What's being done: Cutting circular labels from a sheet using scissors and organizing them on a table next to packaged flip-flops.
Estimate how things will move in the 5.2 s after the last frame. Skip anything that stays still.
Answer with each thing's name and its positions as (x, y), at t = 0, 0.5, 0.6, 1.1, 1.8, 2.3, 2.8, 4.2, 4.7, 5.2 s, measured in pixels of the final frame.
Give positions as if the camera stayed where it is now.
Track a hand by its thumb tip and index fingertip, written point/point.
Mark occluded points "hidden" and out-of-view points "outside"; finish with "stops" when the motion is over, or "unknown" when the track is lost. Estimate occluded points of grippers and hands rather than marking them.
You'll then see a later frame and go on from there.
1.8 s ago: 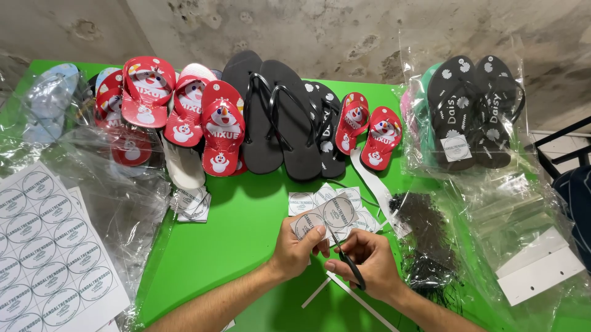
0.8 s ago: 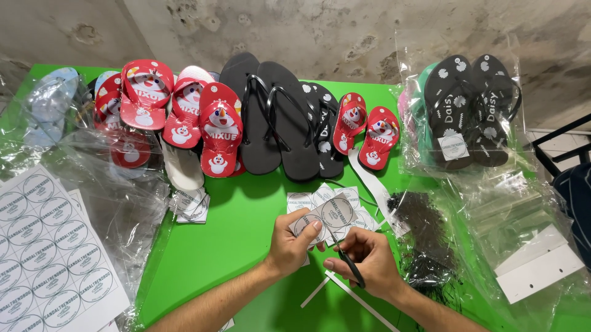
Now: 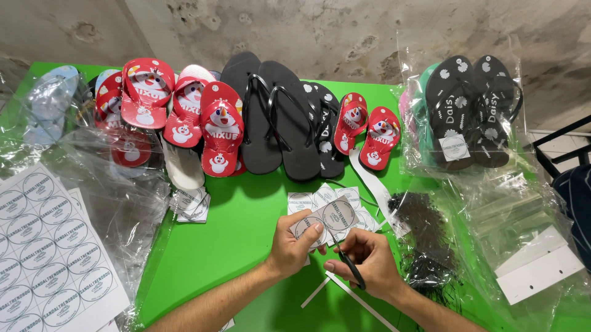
left hand: (321, 224)/(323, 235) (322, 225)/(324, 234) (322, 225)/(323, 236) (323, 225)/(324, 235) (324, 227)/(325, 237) (324, 228)/(325, 239) (325, 228)/(325, 240) (322, 225)/(316, 245) stops

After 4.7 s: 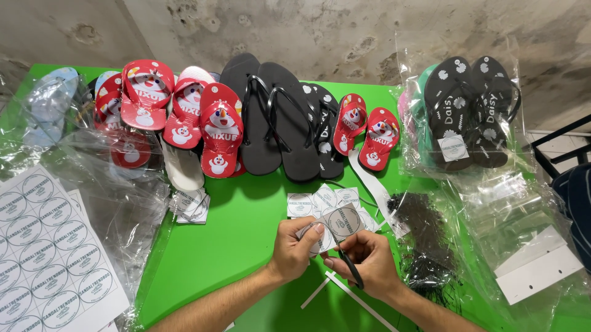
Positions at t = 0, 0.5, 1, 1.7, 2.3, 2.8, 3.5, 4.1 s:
black-handled scissors: (344, 255) (344, 255) (343, 255) (343, 255) (342, 255) (342, 256) (343, 251) (356, 237)
left hand: (322, 226)/(317, 247) (322, 226)/(313, 248) (322, 227)/(314, 248) (322, 228)/(313, 249) (323, 229)/(312, 250) (323, 230)/(311, 251) (322, 226)/(315, 246) (323, 224)/(322, 229)
right hand: (325, 263)/(340, 253) (325, 263)/(340, 253) (324, 263)/(342, 255) (324, 264)/(343, 256) (324, 265)/(342, 255) (324, 265)/(343, 255) (324, 260)/(341, 251) (337, 239)/(350, 226)

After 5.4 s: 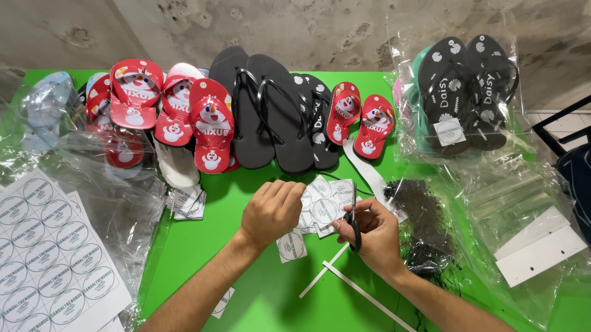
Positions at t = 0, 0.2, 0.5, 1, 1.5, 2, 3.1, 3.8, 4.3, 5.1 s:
black-handled scissors: (353, 221) (354, 221) (373, 208) (345, 233) (354, 229) (375, 265) (382, 302) stops
printed label strip: hidden hidden (318, 226) (325, 227) (335, 228) hidden hidden hidden hidden hidden
square paper label with round logo: (223, 302) (223, 302) (223, 302) (223, 302) (223, 302) (223, 302) (222, 320) (254, 271) (280, 252) (287, 201)
left hand: (292, 192)/(301, 189) (305, 200)/(310, 197) (333, 273)/(323, 269) (351, 331)/(357, 316) (329, 261)/(336, 264) (308, 215)/(309, 215) (249, 322)/(226, 289) (259, 284)/(251, 244) (274, 266)/(281, 227) (295, 200)/(293, 204)
right hand: (334, 225)/(345, 214) (335, 224)/(345, 213) (369, 216)/(360, 200) (363, 252)/(320, 229) (338, 243)/(345, 223) (368, 278)/(375, 250) (370, 277)/(372, 274) (316, 268)/(317, 262) (313, 253)/(312, 246) (303, 268)/(297, 262)

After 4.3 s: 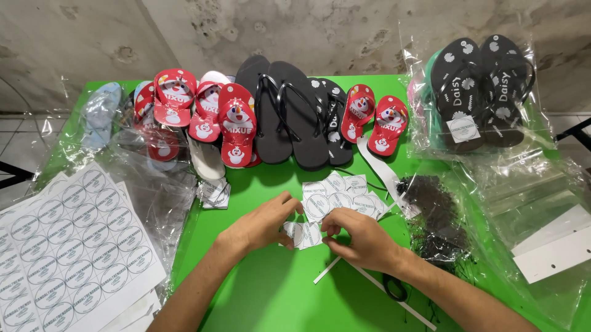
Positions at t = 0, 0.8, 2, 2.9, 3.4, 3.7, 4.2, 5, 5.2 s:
square paper label with round logo: (294, 232) (299, 184) (303, 187) (304, 187) (307, 190) (308, 190) (296, 182) (312, 191) (313, 197)
square paper label with round logo: (311, 235) (302, 242) (311, 238) (313, 240) (326, 223) (338, 209) hidden hidden hidden
square paper label with round logo: hidden hidden hidden hidden hidden hidden (322, 222) (345, 197) (337, 194)
left hand: (290, 251)/(296, 216) (309, 188)/(307, 192) (312, 192)/(311, 191) (312, 193)/(311, 188) (314, 195)/(314, 191) (314, 194)/(317, 190) (304, 184)/(307, 183) (316, 196)/(324, 192) (314, 195)/(325, 195)
right hand: (326, 240)/(325, 232) (316, 251)/(310, 246) (319, 244)/(311, 244) (313, 246)/(318, 224) (330, 226)/(330, 222) (341, 210)/(344, 203) (335, 223)/(338, 226) (348, 201)/(353, 188) (348, 200)/(342, 200)

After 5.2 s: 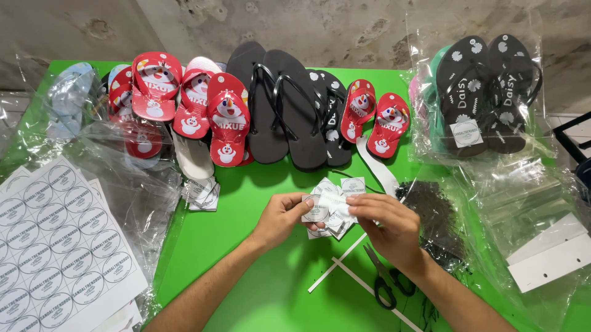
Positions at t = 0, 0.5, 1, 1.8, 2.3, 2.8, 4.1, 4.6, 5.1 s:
square paper label with round logo: (315, 209) (307, 199) (320, 210) (305, 189) (309, 192) (310, 195) (319, 213) stops
square paper label with round logo: (340, 204) (325, 208) (341, 210) hidden hidden hidden hidden hidden hidden
square paper label with round logo: hidden hidden hidden (345, 211) (342, 217) (345, 192) (350, 197) (344, 200) (343, 207)
left hand: (313, 202)/(324, 202) (313, 200)/(316, 195) (324, 209)/(332, 205) (308, 193)/(310, 183) (311, 196)/(314, 185) (312, 197)/(316, 189) (323, 219)/(327, 210) (327, 218)/(328, 206) (327, 220)/(328, 212)
right hand: (351, 211)/(345, 212) (346, 217)/(336, 223) (342, 213)/(354, 183) (330, 216)/(335, 196) (331, 222)/(338, 208) (355, 194)/(361, 188) (356, 203)/(361, 203) (344, 204)/(354, 205) (348, 213)/(353, 208)

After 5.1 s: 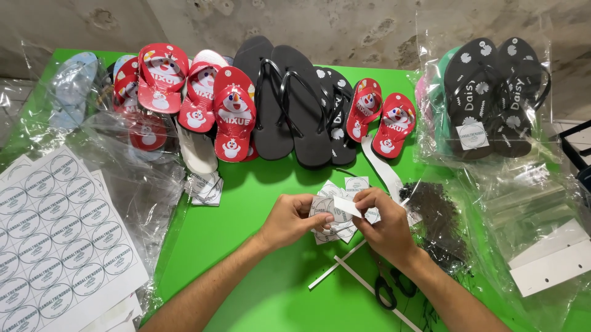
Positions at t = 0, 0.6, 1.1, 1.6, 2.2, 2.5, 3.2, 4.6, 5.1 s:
square paper label with round logo: (322, 208) (320, 208) (323, 203) (328, 204) (322, 214) (326, 222) (304, 200) (323, 224) (322, 225)
left hand: (332, 219)/(332, 211) (332, 220)/(331, 205) (329, 206)/(332, 196) (330, 211)/(334, 200) (329, 214)/(321, 213) (330, 223)/(337, 210) (295, 176)/(324, 195) (321, 196)/(351, 218) (318, 195)/(348, 209)
right hand: (353, 212)/(358, 208) (350, 205)/(359, 207) (344, 208)/(353, 200) (344, 208)/(350, 205) (329, 223)/(334, 205) (319, 235)/(327, 209) (348, 216)/(349, 212) (319, 237)/(322, 207) (322, 234)/(321, 216)

